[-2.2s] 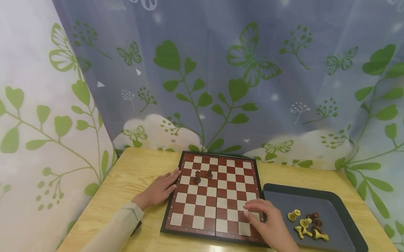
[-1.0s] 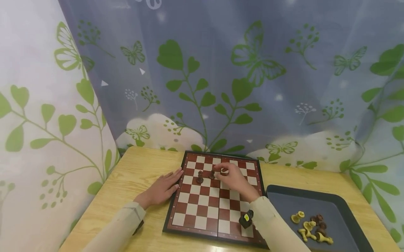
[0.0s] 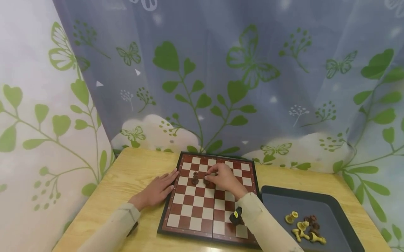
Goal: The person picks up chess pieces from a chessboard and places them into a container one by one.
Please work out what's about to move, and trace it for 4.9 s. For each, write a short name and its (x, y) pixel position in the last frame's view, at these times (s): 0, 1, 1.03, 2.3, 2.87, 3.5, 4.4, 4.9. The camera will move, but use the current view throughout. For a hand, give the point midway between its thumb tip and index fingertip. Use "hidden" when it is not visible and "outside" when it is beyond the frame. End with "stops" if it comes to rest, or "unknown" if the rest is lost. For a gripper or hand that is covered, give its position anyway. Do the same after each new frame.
small dark brown chess piece: (207, 177) (222, 178) (222, 178) (263, 198) (279, 206) (285, 210) (284, 213) (283, 214)
right hand: (206, 173) (221, 172) (222, 172) (262, 192) (277, 201) (283, 203) (283, 205) (281, 207)

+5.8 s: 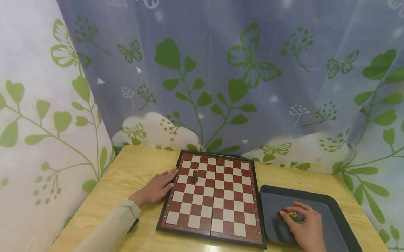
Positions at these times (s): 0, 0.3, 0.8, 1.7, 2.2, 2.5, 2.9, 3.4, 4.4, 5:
tall dark brown chess piece: (194, 177) (194, 177) (194, 177) (194, 177) (196, 175) (198, 169) (216, 168) (248, 175) (284, 189) (299, 197)
right hand: (279, 208) (279, 208) (244, 198) (197, 170) (194, 170) (197, 165) (214, 163) (247, 169) (279, 182) (294, 189)

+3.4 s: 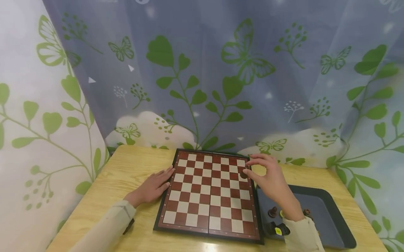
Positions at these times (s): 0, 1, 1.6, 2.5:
tall dark brown chess piece: (244, 173) (279, 185) (294, 192) (297, 204)
right hand: (243, 167) (275, 179) (290, 185) (293, 195)

